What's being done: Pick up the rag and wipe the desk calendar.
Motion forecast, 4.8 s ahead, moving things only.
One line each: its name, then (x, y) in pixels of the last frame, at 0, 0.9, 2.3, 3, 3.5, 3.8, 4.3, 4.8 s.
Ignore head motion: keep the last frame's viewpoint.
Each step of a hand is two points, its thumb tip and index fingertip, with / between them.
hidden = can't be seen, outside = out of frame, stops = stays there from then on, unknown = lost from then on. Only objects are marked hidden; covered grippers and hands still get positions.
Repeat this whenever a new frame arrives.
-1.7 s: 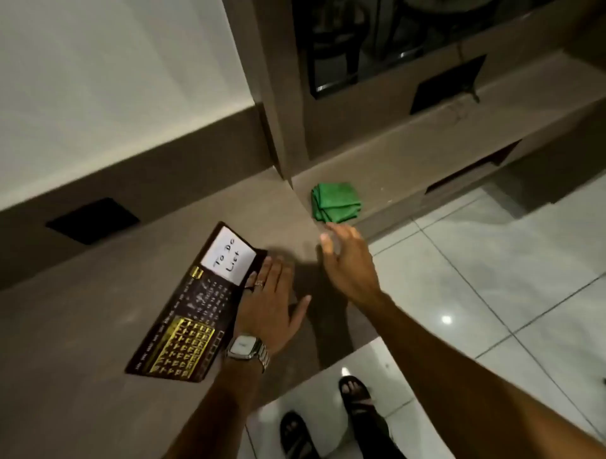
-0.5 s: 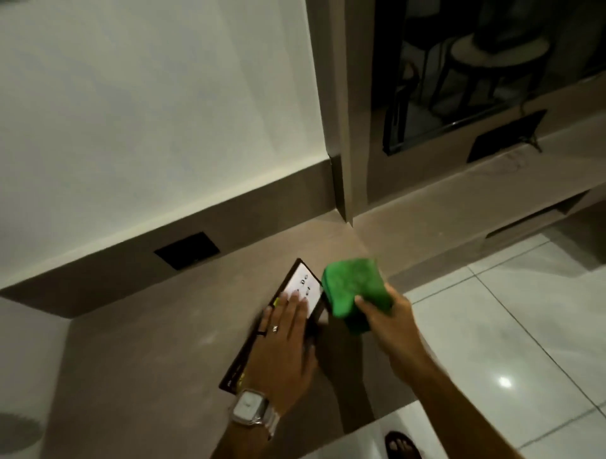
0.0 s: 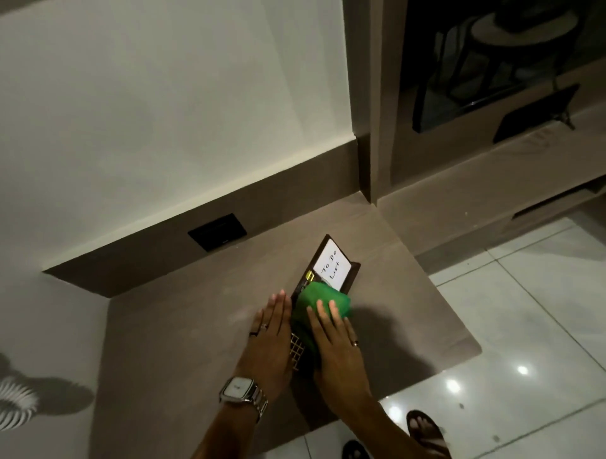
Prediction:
green rag: (320, 305) (327, 316) (348, 315) (330, 336) (338, 325) (356, 286) (349, 275) (317, 290)
left hand: (297, 353)/(284, 297) (286, 358)/(288, 295) (284, 351)/(285, 293) (285, 349)/(286, 295) (285, 345)/(285, 294) (282, 351)/(286, 296) (295, 348)/(287, 294) (292, 348)/(278, 292)
right hand: (315, 356)/(311, 307) (329, 348)/(300, 316) (349, 323)/(347, 306) (334, 341)/(341, 318) (345, 327)/(345, 313) (366, 283)/(373, 270) (356, 290)/(361, 273) (328, 328)/(305, 294)

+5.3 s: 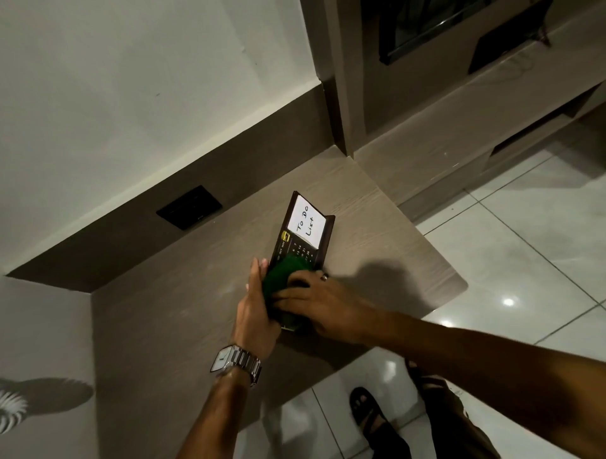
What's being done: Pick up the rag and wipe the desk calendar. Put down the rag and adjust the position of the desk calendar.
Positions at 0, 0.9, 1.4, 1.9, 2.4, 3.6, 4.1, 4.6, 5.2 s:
green rag: (287, 284) (326, 192) (321, 223) (308, 287) (317, 255) (316, 250) (311, 282) (304, 306) (385, 271)
left hand: (278, 313)/(257, 262) (275, 309)/(271, 256) (279, 303)/(263, 254) (281, 302)/(263, 252) (279, 307)/(263, 253) (279, 304)/(263, 253) (283, 303)/(263, 254) (280, 305)/(262, 252) (276, 298)/(247, 250)
right hand: (303, 317)/(270, 300) (329, 217)/(317, 178) (336, 236)/(319, 217) (317, 310)/(308, 301) (329, 256)/(314, 238) (323, 258)/(329, 241) (320, 290)/(320, 273) (313, 317)/(309, 291) (390, 266)/(388, 254)

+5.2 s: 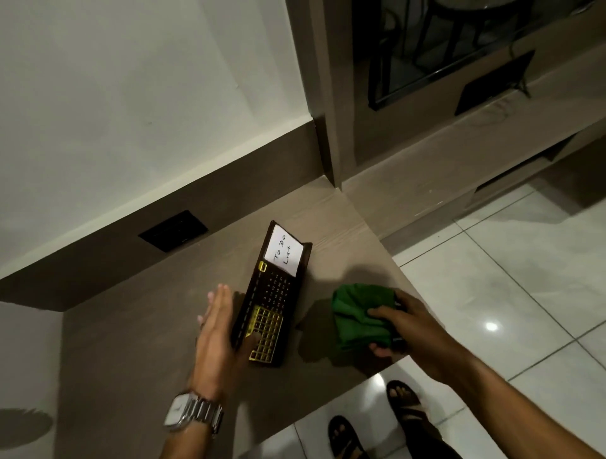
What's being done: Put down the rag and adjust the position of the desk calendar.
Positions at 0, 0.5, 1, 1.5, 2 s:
green rag: (364, 315) (388, 204) (372, 201) stops
left hand: (254, 335)/(227, 285) (369, 291)/(346, 258) (367, 298)/(345, 264) (325, 284)/(312, 256) (237, 335)/(222, 322)
right hand: (369, 309)/(369, 296) (396, 203)/(396, 186) (375, 233)/(365, 209) (290, 224)/(280, 214) (286, 223)/(283, 225)

